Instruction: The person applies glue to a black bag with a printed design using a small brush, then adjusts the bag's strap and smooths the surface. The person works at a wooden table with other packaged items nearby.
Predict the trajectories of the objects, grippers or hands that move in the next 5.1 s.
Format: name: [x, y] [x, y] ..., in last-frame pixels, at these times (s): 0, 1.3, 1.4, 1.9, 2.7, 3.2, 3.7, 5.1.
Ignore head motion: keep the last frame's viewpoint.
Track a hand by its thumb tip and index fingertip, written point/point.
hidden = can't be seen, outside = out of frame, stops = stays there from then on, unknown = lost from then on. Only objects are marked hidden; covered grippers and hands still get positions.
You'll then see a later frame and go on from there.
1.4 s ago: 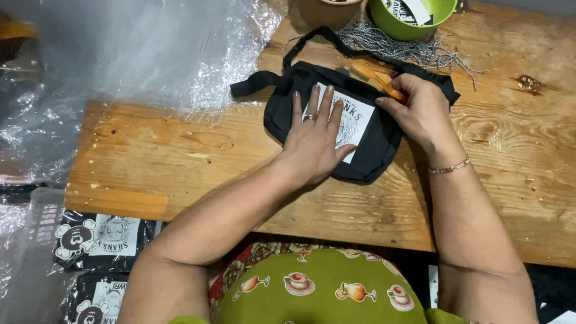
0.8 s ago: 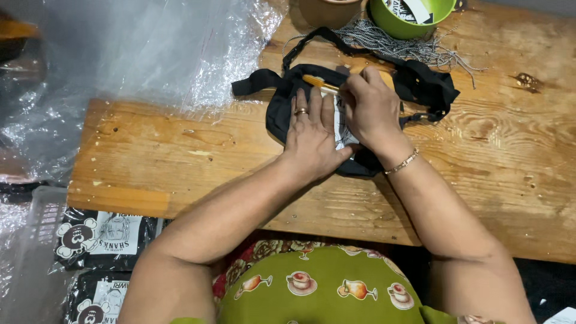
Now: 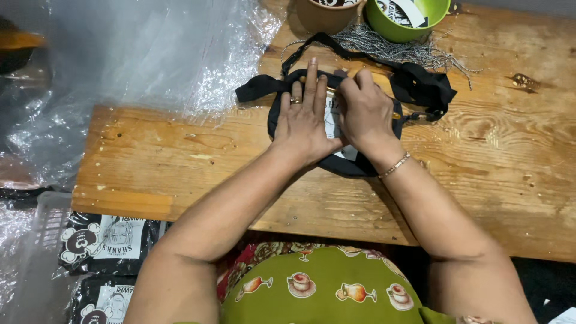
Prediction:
orange toothbrush: [337, 91] [349, 95] [344, 92] [409, 124] [400, 142] [396, 136] [340, 97] [344, 93]
left hand: [349, 140]/[322, 78] [359, 147]/[323, 77] [358, 147]/[322, 79] [359, 142]/[318, 80] [355, 139]/[326, 82] [353, 135]/[324, 82] [283, 59]/[309, 57] [340, 136]/[311, 57]
right hand: [341, 97]/[344, 95] [355, 102]/[361, 99] [349, 100]/[355, 96] [424, 126]/[428, 132] [418, 138]/[411, 137] [414, 137]/[408, 131] [366, 110]/[354, 99] [360, 105]/[353, 92]

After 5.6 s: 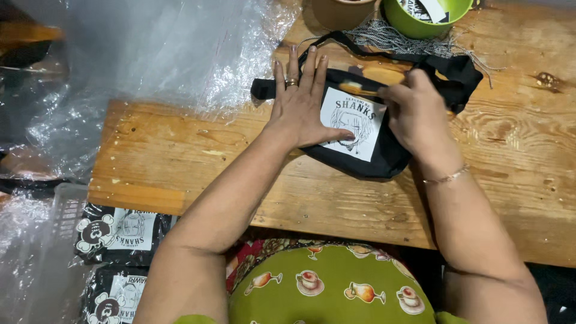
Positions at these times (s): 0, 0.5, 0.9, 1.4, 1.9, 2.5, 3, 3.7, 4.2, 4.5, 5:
black sling bag with white printed patch: [347, 123] [350, 123] [351, 123] [351, 125] [352, 123] [351, 129] [349, 136] [349, 136] [349, 136] [349, 126] [348, 126]
orange toothbrush: [372, 94] [376, 97] [394, 153] [369, 155] [350, 154] [453, 115] [384, 114] [440, 120] [403, 107] [411, 121] [405, 155]
left hand: [354, 137]/[325, 55] [360, 123]/[330, 61] [352, 105]/[330, 61] [343, 102]/[331, 63] [337, 98]/[330, 64] [344, 109]/[332, 66] [364, 129]/[347, 81] [362, 131]/[333, 82] [362, 129]/[334, 81] [358, 111]/[350, 77] [365, 120]/[354, 81]
right hand: [391, 102]/[382, 91] [396, 105]/[392, 102] [417, 155]/[406, 152] [393, 159]/[381, 156] [371, 159]/[366, 160] [461, 120]/[456, 117] [403, 121]/[401, 120] [465, 131]/[454, 133] [422, 121]/[414, 113] [434, 129]/[424, 125] [432, 154]/[423, 153]

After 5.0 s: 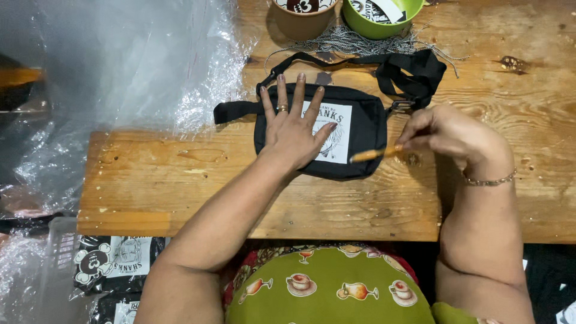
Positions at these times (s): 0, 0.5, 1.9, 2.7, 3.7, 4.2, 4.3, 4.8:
black sling bag with white printed patch: [321, 131] [322, 130] [322, 130] [321, 129] [322, 128] [321, 126] [320, 127] [332, 142]
orange toothbrush: [383, 152] [401, 103] [330, 103] [336, 120] [401, 111] [412, 122] [411, 113] [372, 96]
left hand: [336, 123]/[322, 87] [334, 122]/[321, 86] [347, 135]/[307, 75] [345, 131]/[308, 71] [341, 133]/[325, 92] [331, 111]/[319, 78] [313, 102]/[306, 71] [312, 109]/[312, 95]
right hand: [407, 148]/[398, 148] [416, 109]/[416, 103] [333, 110]/[330, 100] [346, 124]/[344, 118] [419, 121]/[421, 113] [431, 129]/[425, 124] [432, 123]/[420, 109] [373, 123]/[378, 98]

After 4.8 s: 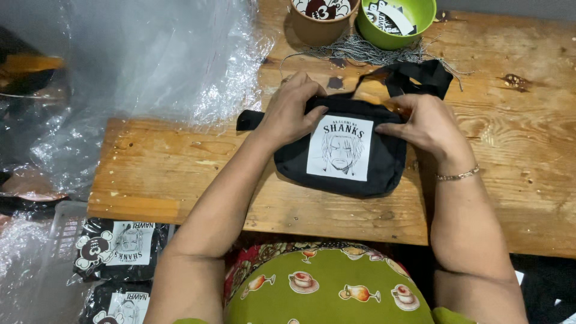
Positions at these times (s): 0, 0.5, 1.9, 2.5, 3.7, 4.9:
black sling bag with white printed patch: [340, 144] [346, 112] [347, 124] [344, 119] stops
orange toothbrush: [382, 102] [413, 112] [377, 131] [418, 120] [407, 107] [332, 85]
left hand: [323, 111]/[325, 97] [298, 63]/[312, 73] [356, 161]/[367, 146] [355, 128]/[329, 115] [353, 147]/[329, 104] [358, 151]/[318, 86]
right hand: [381, 128]/[387, 105] [423, 109]/[420, 105] [371, 142]/[360, 116] [408, 130]/[415, 118] [428, 117]/[426, 114] [340, 89]/[346, 90]

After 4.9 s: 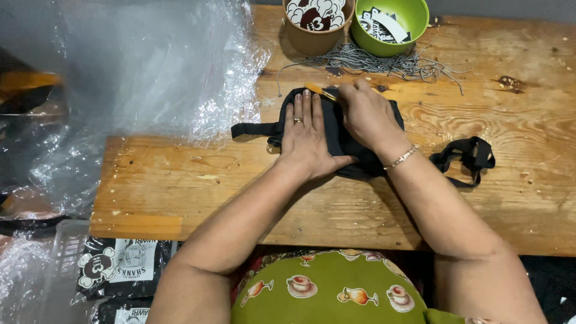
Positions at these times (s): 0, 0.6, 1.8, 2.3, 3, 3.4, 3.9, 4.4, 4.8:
black sling bag with white printed patch: [342, 131] [343, 132] [345, 133] [335, 129] [332, 126] [333, 128] stops
orange toothbrush: [329, 95] [372, 107] [378, 117] [398, 114] [389, 138] [396, 158] [403, 165] stops
left hand: [359, 159]/[316, 96] [360, 162]/[318, 91] [361, 161]/[332, 109] [342, 127]/[315, 97] [337, 132]/[314, 97] [338, 132]/[315, 97] [345, 139]/[316, 98] [352, 152]/[317, 98] [351, 155]/[317, 99]
right hand: [338, 100]/[344, 100] [399, 119]/[390, 110] [403, 138]/[394, 116] [428, 121]/[419, 114] [407, 141]/[403, 140] [410, 157]/[409, 166] [419, 165]/[414, 170] [422, 160]/[416, 165] [418, 161]/[410, 163]

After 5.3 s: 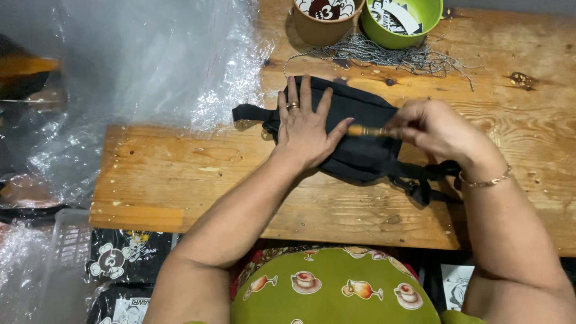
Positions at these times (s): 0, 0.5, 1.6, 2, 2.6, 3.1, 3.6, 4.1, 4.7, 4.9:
orange toothbrush: [378, 132] [357, 104] [332, 142] [376, 83] [297, 103] [324, 93] [449, 107] [389, 109] [368, 99] [422, 112]
left hand: [350, 119]/[330, 89] [347, 114]/[317, 81] [300, 87]/[294, 67] [340, 137]/[319, 115] [353, 148]/[315, 109] [345, 141]/[311, 106] [352, 139]/[311, 87] [347, 142]/[307, 83] [347, 142]/[308, 80] [351, 140]/[307, 76]
right hand: [394, 135]/[386, 133] [373, 116]/[372, 111] [343, 139]/[338, 141] [390, 90]/[393, 95] [315, 105]/[313, 106] [341, 98]/[340, 96] [462, 113]/[462, 112] [410, 120]/[405, 119] [382, 112]/[380, 107] [439, 122]/[435, 119]

